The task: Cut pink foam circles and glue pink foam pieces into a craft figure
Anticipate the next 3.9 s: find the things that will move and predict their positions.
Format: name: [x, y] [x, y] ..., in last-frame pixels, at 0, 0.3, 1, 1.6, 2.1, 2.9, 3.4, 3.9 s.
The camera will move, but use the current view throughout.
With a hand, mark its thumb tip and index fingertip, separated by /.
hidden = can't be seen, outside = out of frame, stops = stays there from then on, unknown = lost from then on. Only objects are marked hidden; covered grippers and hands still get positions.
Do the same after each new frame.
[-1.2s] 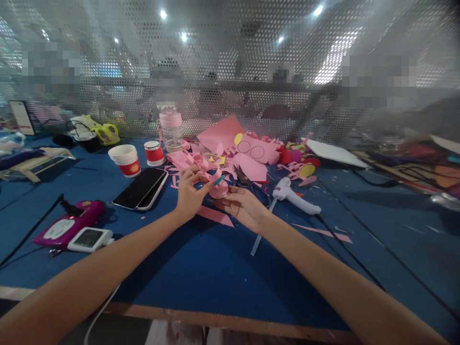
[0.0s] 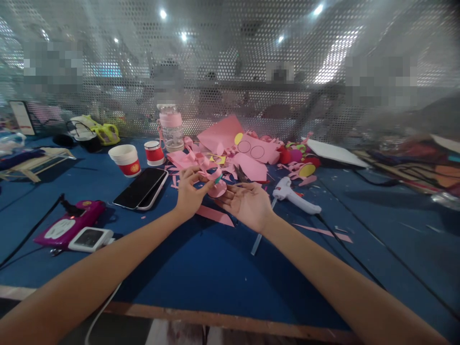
pink foam craft figure with curled strips: [210, 179] [208, 177] [207, 174] [208, 177] [207, 176] [209, 177] [201, 174] [192, 171]
right hand: [238, 187]/[235, 184] [238, 185]/[231, 183] [242, 179]/[229, 182] [243, 177]/[230, 182] [244, 177]/[230, 182] [246, 176]/[231, 183] [243, 176]/[230, 183] [250, 178]/[233, 175]

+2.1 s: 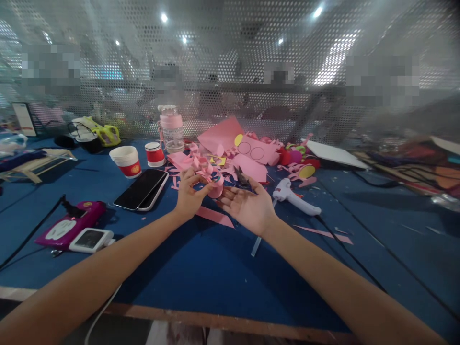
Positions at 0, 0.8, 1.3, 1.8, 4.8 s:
pink foam craft figure with curled strips: [207, 177] [209, 178] [201, 175] [192, 172] [221, 170]
right hand: [244, 178]/[230, 183] [246, 177]/[231, 184] [243, 177]/[230, 184] [250, 179]/[233, 176] [254, 167]/[257, 176]

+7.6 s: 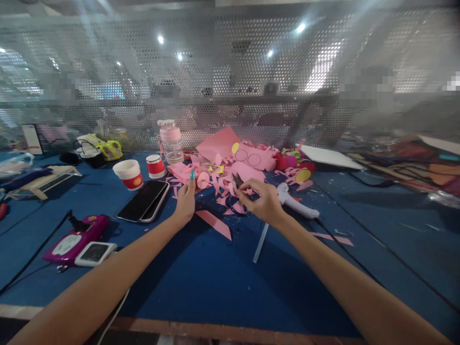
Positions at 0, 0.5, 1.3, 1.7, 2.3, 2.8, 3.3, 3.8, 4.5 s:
left hand: [193, 178]/[200, 178] [191, 179]/[201, 177] [202, 180]/[200, 173] [201, 180]/[199, 173] [201, 180]/[199, 175] [201, 179]/[198, 175] [200, 180]/[197, 175] [204, 180]/[198, 174] [205, 182]/[198, 174]

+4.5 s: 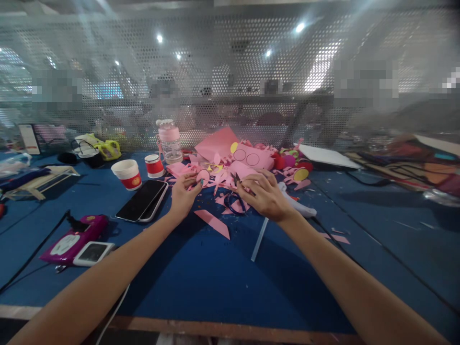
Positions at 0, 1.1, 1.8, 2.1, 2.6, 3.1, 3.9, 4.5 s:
pink foam craft figure with curled strips: [216, 178] [217, 174] [221, 181] [220, 186] [222, 182] [223, 180] [222, 174] [219, 188]
left hand: [203, 182]/[197, 174] [189, 178]/[191, 172] [187, 177]/[194, 173] [189, 177]/[195, 173] [188, 177]/[195, 173] [188, 176]/[196, 174] [197, 183]/[197, 171] [210, 192]/[214, 189]
right hand: [243, 189]/[236, 189] [248, 172]/[249, 181] [247, 176]/[249, 182] [248, 175]/[252, 183] [251, 173]/[255, 179] [249, 173]/[255, 181] [244, 175]/[251, 183] [234, 187]/[239, 192]

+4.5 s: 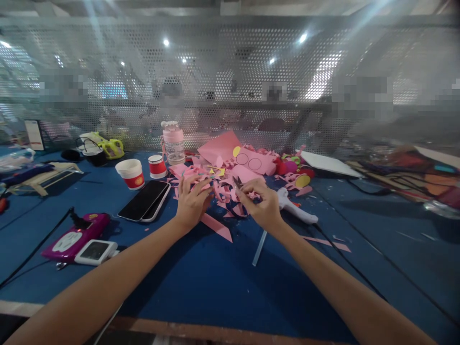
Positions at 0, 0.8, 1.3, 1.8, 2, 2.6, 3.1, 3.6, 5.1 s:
pink foam craft figure with curled strips: [222, 191] [219, 197] [225, 199] [229, 205] [228, 205] [225, 200] stops
left hand: [213, 195]/[217, 192] [221, 194]/[219, 196] [225, 207]/[222, 202] [229, 215]/[227, 216] [228, 214]/[230, 211] [226, 210]/[229, 204] [226, 212]/[230, 208] [225, 211]/[227, 212] [228, 210]/[224, 213]
right hand: [238, 190]/[242, 196] [226, 200]/[229, 191] [237, 192]/[238, 176] [232, 194]/[237, 180] [231, 195]/[236, 180] [230, 194]/[234, 181] [230, 194]/[230, 185] [225, 196]/[225, 197] [229, 192]/[223, 186]

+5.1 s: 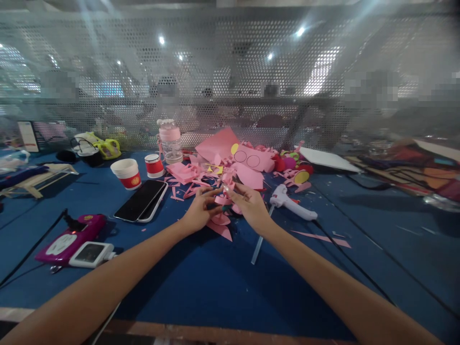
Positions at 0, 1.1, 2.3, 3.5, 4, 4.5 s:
left hand: [226, 208]/[222, 211] [228, 208]/[229, 207] [228, 217]/[229, 211] [226, 209]/[229, 204] [226, 204]/[226, 199] [227, 209]/[229, 205]
right hand: [226, 190]/[221, 184] [233, 186]/[231, 177] [233, 185]/[230, 177] [250, 175]/[237, 178] [253, 176]/[232, 176] [228, 192]/[227, 181]

